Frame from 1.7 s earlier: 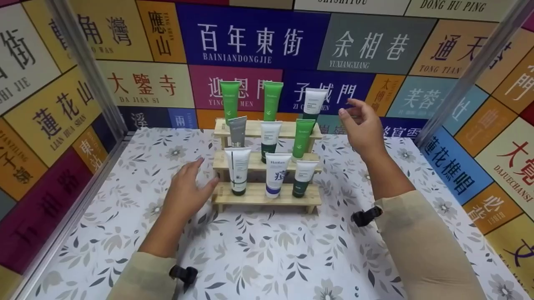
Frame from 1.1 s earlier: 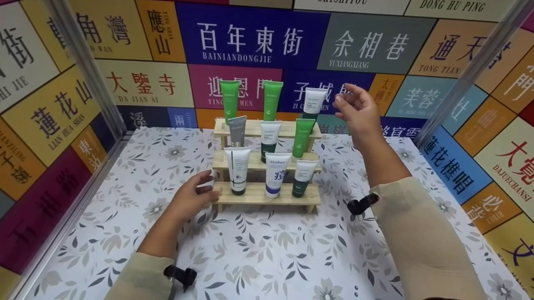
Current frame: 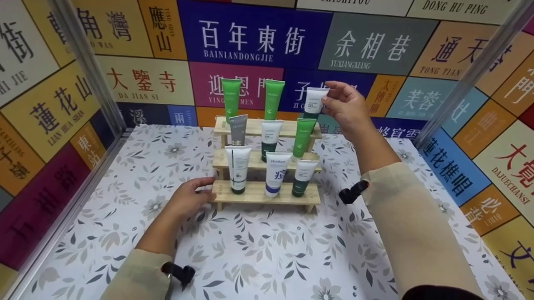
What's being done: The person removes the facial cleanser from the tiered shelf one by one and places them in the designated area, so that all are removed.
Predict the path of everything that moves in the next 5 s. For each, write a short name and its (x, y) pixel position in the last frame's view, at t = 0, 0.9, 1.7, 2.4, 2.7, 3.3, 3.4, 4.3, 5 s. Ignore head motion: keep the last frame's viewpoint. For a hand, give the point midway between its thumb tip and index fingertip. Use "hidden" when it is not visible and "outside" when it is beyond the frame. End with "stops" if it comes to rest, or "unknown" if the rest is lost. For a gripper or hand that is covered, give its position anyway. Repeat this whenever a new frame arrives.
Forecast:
white and dark green cleanser tube: (313, 106) (334, 112) (342, 148) (340, 166) (337, 167) (334, 173) stops
right hand: (328, 89) (352, 92) (358, 128) (351, 145) (349, 148) (343, 153) (343, 153) (351, 154) (354, 138)

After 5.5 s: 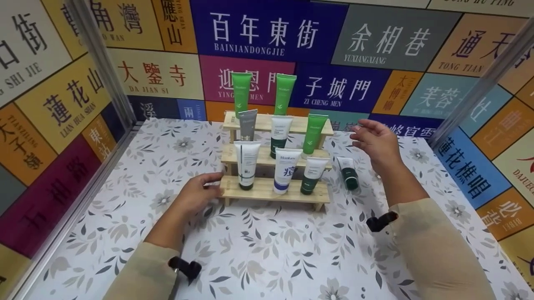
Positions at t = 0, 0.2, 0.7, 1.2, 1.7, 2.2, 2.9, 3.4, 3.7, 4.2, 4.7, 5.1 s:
bright green cleanser tube: (284, 95) (284, 95) (284, 95) (284, 95) (284, 95) (284, 95) (285, 95) (304, 95) (330, 95) (361, 107) (374, 132) (373, 152)
right hand: (361, 120) (356, 114) (340, 94) (326, 81) (313, 75) (302, 73) (296, 79) (319, 74) (346, 75) (380, 87) (392, 112) (389, 131)

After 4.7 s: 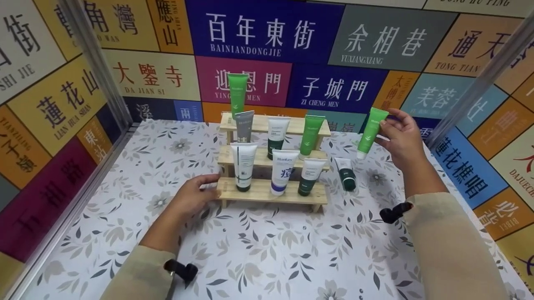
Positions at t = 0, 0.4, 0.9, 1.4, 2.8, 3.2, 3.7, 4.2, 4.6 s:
bright green cleanser tube: (371, 133) (371, 153) (367, 167) (364, 171) stops
right hand: (389, 112) (386, 131) (379, 146) (375, 151) (376, 156) (379, 151) (373, 142) (366, 132) (362, 116)

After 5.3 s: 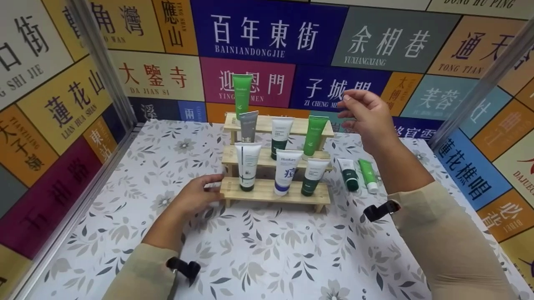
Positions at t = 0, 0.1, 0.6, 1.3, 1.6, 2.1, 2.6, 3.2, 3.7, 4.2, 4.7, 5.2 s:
bright green cleanser tube: (242, 95) (242, 95) (242, 95) (242, 95) (242, 95) (242, 95) (243, 95) (297, 81) (356, 91) (382, 133) (397, 159) (393, 169)
right hand: (348, 93) (342, 89) (305, 79) (269, 73) (264, 73) (257, 75) (256, 75) (319, 58) (383, 72) (403, 113) (411, 137) (406, 145)

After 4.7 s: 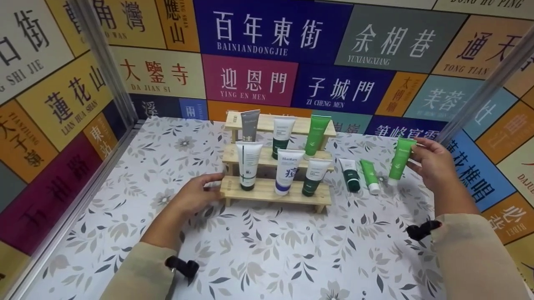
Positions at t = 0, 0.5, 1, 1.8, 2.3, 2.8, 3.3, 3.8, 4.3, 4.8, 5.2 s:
bright green cleanser tube: (400, 161) (396, 170) (389, 172) stops
right hand: (414, 138) (409, 146) (399, 150) (397, 158) (402, 157) (395, 141) (379, 134) (360, 130) (345, 127) (335, 122) (330, 122)

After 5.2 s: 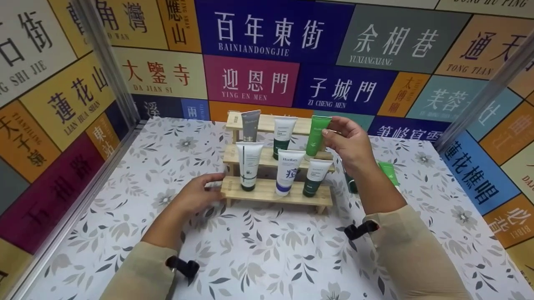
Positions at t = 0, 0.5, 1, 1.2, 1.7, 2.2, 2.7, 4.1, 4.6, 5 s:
bright green cleanser tube: (316, 136) (326, 136) (360, 144) (375, 149) (403, 162) (423, 171) (418, 176) (409, 180) stops
right hand: (331, 122) (341, 121) (377, 128) (392, 133) (423, 145) (438, 152) (430, 156) (427, 169) (427, 162) (418, 153)

